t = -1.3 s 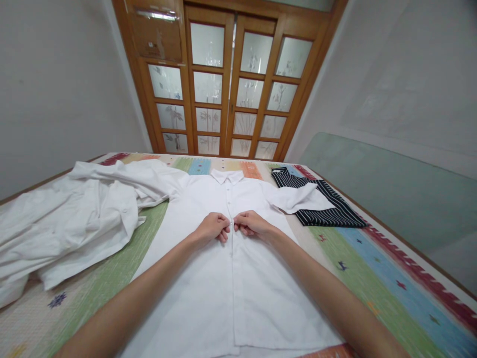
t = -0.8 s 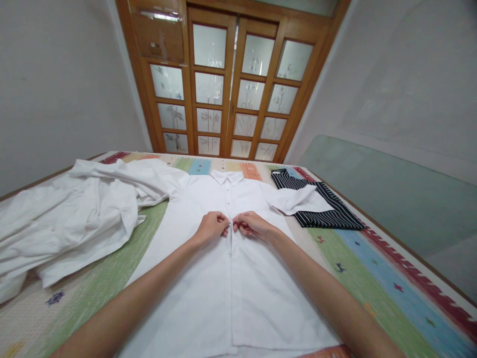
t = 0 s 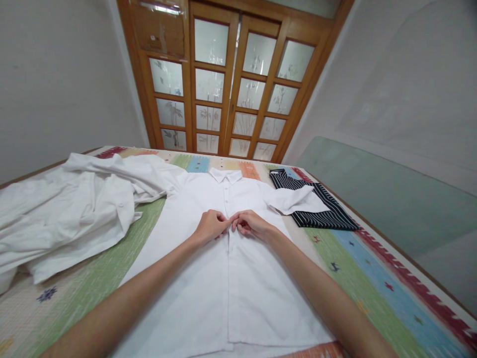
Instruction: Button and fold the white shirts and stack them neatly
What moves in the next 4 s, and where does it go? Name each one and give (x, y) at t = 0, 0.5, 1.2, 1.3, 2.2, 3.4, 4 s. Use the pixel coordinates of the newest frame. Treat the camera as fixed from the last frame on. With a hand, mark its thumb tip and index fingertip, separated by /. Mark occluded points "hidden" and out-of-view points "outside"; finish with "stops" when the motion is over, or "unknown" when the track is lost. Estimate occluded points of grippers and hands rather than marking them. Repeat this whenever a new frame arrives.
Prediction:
left hand: (232, 223)/(228, 229) (225, 226)/(227, 229) (228, 223)/(226, 221) (228, 223)/(227, 223) (227, 221)/(228, 223) (223, 224)/(224, 227) (222, 258)/(225, 265)
right hand: (240, 223)/(230, 224) (236, 221)/(230, 223) (229, 223)/(230, 225) (229, 223)/(230, 225) (229, 225)/(231, 224) (229, 225)/(228, 224) (233, 294)/(234, 298)

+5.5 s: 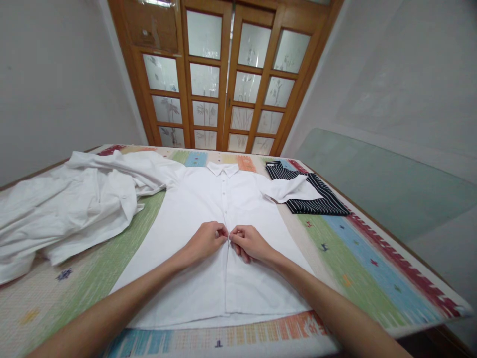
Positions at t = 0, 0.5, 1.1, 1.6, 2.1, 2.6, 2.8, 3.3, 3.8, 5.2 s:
left hand: (223, 237)/(228, 239) (226, 238)/(228, 240) (227, 239)/(227, 240) (228, 238)/(223, 237) (233, 235)/(225, 243) (229, 238)/(225, 243) (228, 238)/(225, 243) (229, 238)/(224, 244) (225, 246)/(213, 257) (186, 253)/(189, 237)
right hand: (228, 237)/(230, 242) (229, 235)/(229, 241) (226, 240)/(228, 241) (227, 238)/(228, 239) (229, 237)/(226, 238) (229, 239)/(226, 238) (229, 241)/(227, 238) (225, 235)/(229, 240) (228, 237)/(226, 236) (226, 356)/(197, 330)

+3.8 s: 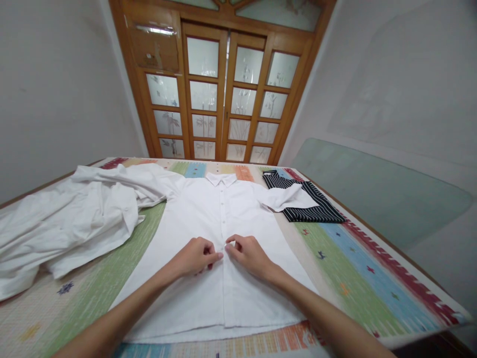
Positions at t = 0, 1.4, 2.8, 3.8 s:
left hand: (224, 256)/(212, 267) (186, 264)/(189, 248) (187, 207)/(185, 199) (192, 210)/(190, 202)
right hand: (227, 247)/(225, 246) outside/(197, 342) (226, 350)/(198, 356) (227, 200)/(230, 193)

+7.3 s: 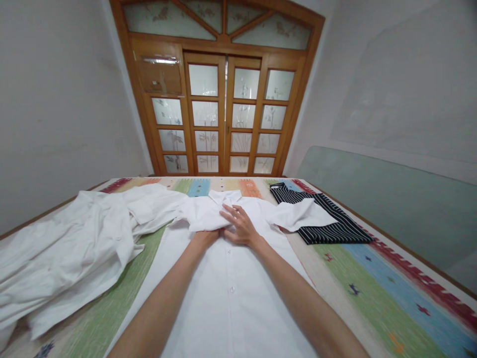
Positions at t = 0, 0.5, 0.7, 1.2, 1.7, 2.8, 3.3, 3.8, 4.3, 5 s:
right hand: (226, 230)/(220, 213) (252, 208)/(245, 207) (255, 206)/(252, 203) (254, 205)/(258, 202) (242, 215)/(243, 211) unknown

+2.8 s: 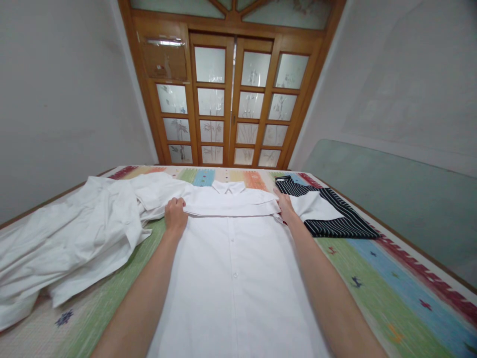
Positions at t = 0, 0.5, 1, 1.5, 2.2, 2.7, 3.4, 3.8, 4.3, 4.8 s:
left hand: (179, 211)/(186, 207) (178, 212)/(182, 204) (171, 212)/(172, 209) (177, 196)/(178, 195) (192, 187)/(183, 190) (185, 187)/(184, 188) (204, 203)/(198, 198) (200, 205)/(192, 198) (202, 203)/(195, 197) (209, 207)/(207, 201)

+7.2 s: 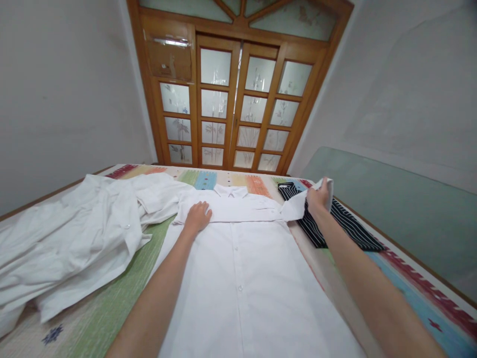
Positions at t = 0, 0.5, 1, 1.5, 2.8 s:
left hand: (209, 211)/(209, 206) (206, 201)/(206, 197) (220, 217)/(216, 200) (206, 209)/(194, 188) (191, 208)/(192, 205)
right hand: (306, 189)/(318, 174) (242, 221)/(224, 206) (231, 208)/(231, 194) (210, 210)/(201, 205) unknown

